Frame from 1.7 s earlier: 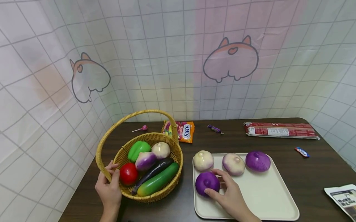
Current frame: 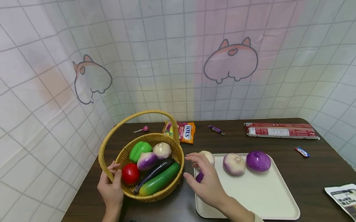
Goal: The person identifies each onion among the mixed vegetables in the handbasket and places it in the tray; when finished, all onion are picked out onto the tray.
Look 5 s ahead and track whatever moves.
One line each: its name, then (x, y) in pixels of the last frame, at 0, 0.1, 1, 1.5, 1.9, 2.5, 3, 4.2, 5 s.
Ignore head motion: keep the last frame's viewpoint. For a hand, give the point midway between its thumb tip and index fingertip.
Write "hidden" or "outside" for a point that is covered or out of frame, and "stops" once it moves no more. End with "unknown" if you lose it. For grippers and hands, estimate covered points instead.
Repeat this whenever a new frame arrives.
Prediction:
white and purple onion: (147, 161) (147, 161) (147, 161) (147, 161) (147, 164) (146, 168) (148, 163) (189, 162) (231, 165)
right hand: (184, 164) (179, 164) (154, 152) (146, 155) (144, 158) (145, 162) (147, 159) (185, 159) (226, 162)

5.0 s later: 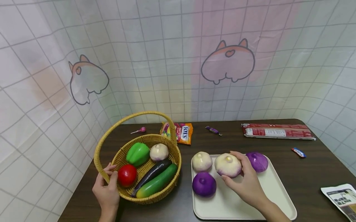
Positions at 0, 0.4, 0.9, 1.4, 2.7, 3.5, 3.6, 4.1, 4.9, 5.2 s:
white and purple onion: (228, 166) (242, 172) (245, 178) (243, 184) (240, 186) (238, 186) stops
right hand: (224, 163) (238, 167) (240, 172) (237, 180) (234, 185) (235, 184) (236, 183) (242, 169) (175, 160) (163, 158)

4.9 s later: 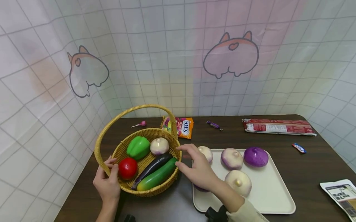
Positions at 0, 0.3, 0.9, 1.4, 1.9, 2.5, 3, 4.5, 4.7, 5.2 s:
white and purple onion: (160, 146) (160, 146) (159, 146) (157, 147) (154, 146) (151, 146) (155, 152) (228, 160) (237, 160) (260, 162)
right hand: (176, 154) (163, 152) (154, 142) (153, 142) (152, 143) (149, 145) (151, 149) (224, 157) (235, 157) (258, 159)

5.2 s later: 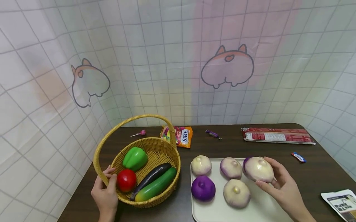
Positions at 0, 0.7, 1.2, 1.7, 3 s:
white and purple onion: (259, 170) (274, 175) (275, 184) (270, 190) (268, 191)
right hand: (257, 167) (272, 172) (273, 181) (267, 185) (266, 184)

